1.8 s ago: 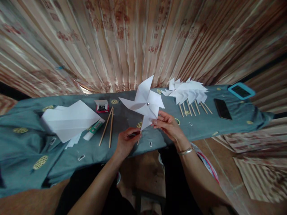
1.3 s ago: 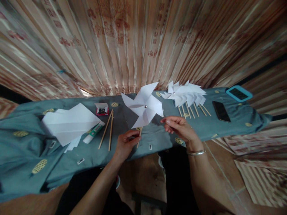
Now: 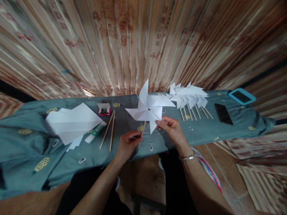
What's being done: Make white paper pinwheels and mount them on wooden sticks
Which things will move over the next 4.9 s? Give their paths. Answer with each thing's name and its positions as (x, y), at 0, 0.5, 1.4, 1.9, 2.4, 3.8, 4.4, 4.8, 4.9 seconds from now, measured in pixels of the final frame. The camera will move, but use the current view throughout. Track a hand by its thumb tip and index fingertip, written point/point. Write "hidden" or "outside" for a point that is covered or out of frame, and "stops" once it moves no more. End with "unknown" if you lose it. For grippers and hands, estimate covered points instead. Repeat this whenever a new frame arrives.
white paper pinwheel on a wooden stick: (149, 109) (150, 109) (149, 110) (147, 108) (146, 108) (140, 98) (147, 100) (146, 98) (146, 98)
left hand: (143, 139)/(143, 135) (144, 139)/(144, 135) (144, 141)/(144, 136) (143, 138)/(142, 135) (143, 138)/(143, 134) (149, 128)/(146, 124) (153, 130)/(150, 126) (151, 128)/(148, 124) (151, 127)/(148, 124)
right hand: (155, 122)/(156, 123) (147, 126)/(148, 130) (165, 115)/(166, 111) (159, 120)/(161, 116) (150, 124)/(154, 127) (148, 131)/(150, 134) (151, 134)/(152, 133) (146, 133)/(148, 135) (145, 133)/(148, 135)

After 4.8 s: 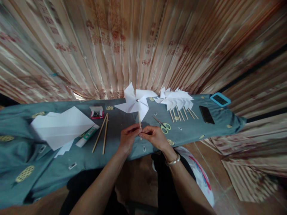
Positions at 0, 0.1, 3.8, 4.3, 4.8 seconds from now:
white paper pinwheel on a wooden stick: (137, 101) (137, 101) (161, 99) stops
square white paper sheet: (65, 127) (65, 127) (67, 109) (138, 133) (140, 133)
left hand: (143, 129)/(140, 125) (143, 128)/(140, 125) (144, 148)/(146, 149) (136, 155)/(138, 150) (131, 143)/(132, 132)
right hand: (138, 134)/(140, 136) (138, 134)/(140, 136) (82, 107)/(85, 110) (145, 149)/(141, 148) (145, 129)/(143, 130)

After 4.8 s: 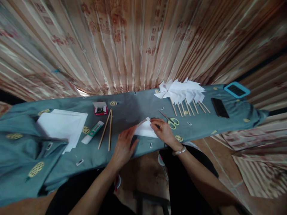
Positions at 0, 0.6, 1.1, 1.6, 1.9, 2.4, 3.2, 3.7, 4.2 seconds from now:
left hand: (137, 140)/(138, 128) (147, 148)/(147, 135) (147, 148)/(147, 134) (148, 148)/(147, 135) (149, 149)/(147, 135) (150, 150)/(147, 135) (143, 149)/(140, 136) (138, 147)/(139, 137) (136, 147)/(136, 137)
right hand: (151, 125)/(149, 126) (152, 122)/(151, 123) (152, 121)/(151, 122) (152, 121)/(151, 121) (151, 127)/(147, 122) (150, 142)/(143, 131) (147, 147)/(139, 136) (152, 147)/(143, 137) (160, 145)/(155, 136)

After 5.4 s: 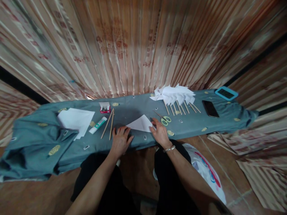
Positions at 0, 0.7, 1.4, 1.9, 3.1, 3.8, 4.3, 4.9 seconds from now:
square white paper sheet: (142, 124) (139, 123) (138, 129) (138, 132) (133, 133) (133, 133) (133, 133) (136, 132)
left hand: (132, 136)/(131, 129) (135, 138)/(139, 129) (129, 138)/(135, 136) (132, 141)/(136, 140) (136, 147)/(139, 138) (137, 150)/(138, 138) (137, 151)/(139, 138) (140, 152)/(141, 138)
right hand: (151, 127)/(152, 118) (140, 138)/(138, 128) (151, 135)/(144, 124) (151, 136)/(146, 126) (143, 129)/(144, 120) (142, 129)/(145, 119) (144, 129)/(146, 120) (147, 128)/(149, 120)

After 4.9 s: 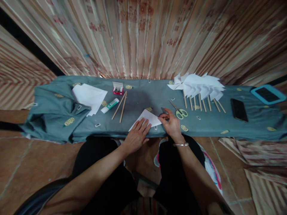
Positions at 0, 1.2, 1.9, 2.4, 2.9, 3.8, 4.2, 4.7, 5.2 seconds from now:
left hand: (147, 139)/(150, 125) (146, 138)/(150, 125) (138, 137)/(144, 126) (133, 131)/(140, 127) (137, 130)/(140, 128) (126, 131)/(128, 131) (127, 129)/(127, 128) (129, 127)/(130, 127) (132, 126)/(132, 126)
right hand: (159, 117)/(162, 109) (165, 122)/(172, 111) (157, 122)/(165, 111) (157, 122)/(164, 111) (157, 122)/(164, 111) (157, 121)/(164, 112) (156, 124)/(158, 113) (160, 121)/(159, 111) (159, 122)/(160, 111)

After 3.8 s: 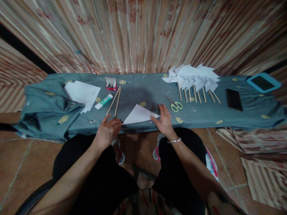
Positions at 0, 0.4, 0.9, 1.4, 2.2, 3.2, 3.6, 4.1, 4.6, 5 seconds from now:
square white paper sheet: (139, 115) (139, 114) (140, 114) (141, 117) (141, 114) (149, 96) (133, 78) (149, 89) (153, 90) (140, 77)
scissors with light green handles: (174, 105) (174, 105) (174, 105) (174, 105) (174, 105) (173, 103) (168, 106) (169, 102) (170, 103) (150, 117)
left hand: (120, 126)/(123, 126) (121, 123)/(122, 123) (123, 122)/(125, 122) (126, 121)/(127, 121) (135, 120)/(134, 134) (142, 106)/(140, 106) (139, 95)/(136, 93) (152, 102)/(149, 100) (154, 100)/(151, 99) (145, 89)/(141, 86)
right hand: (151, 115)/(158, 105) (151, 117)/(153, 106) (154, 115)/(153, 105) (154, 116)/(154, 105) (157, 114)/(156, 107) (176, 108)/(177, 101) (168, 108)/(169, 103) (159, 104)/(161, 101) (160, 103)/(163, 103) (146, 119)/(143, 117)

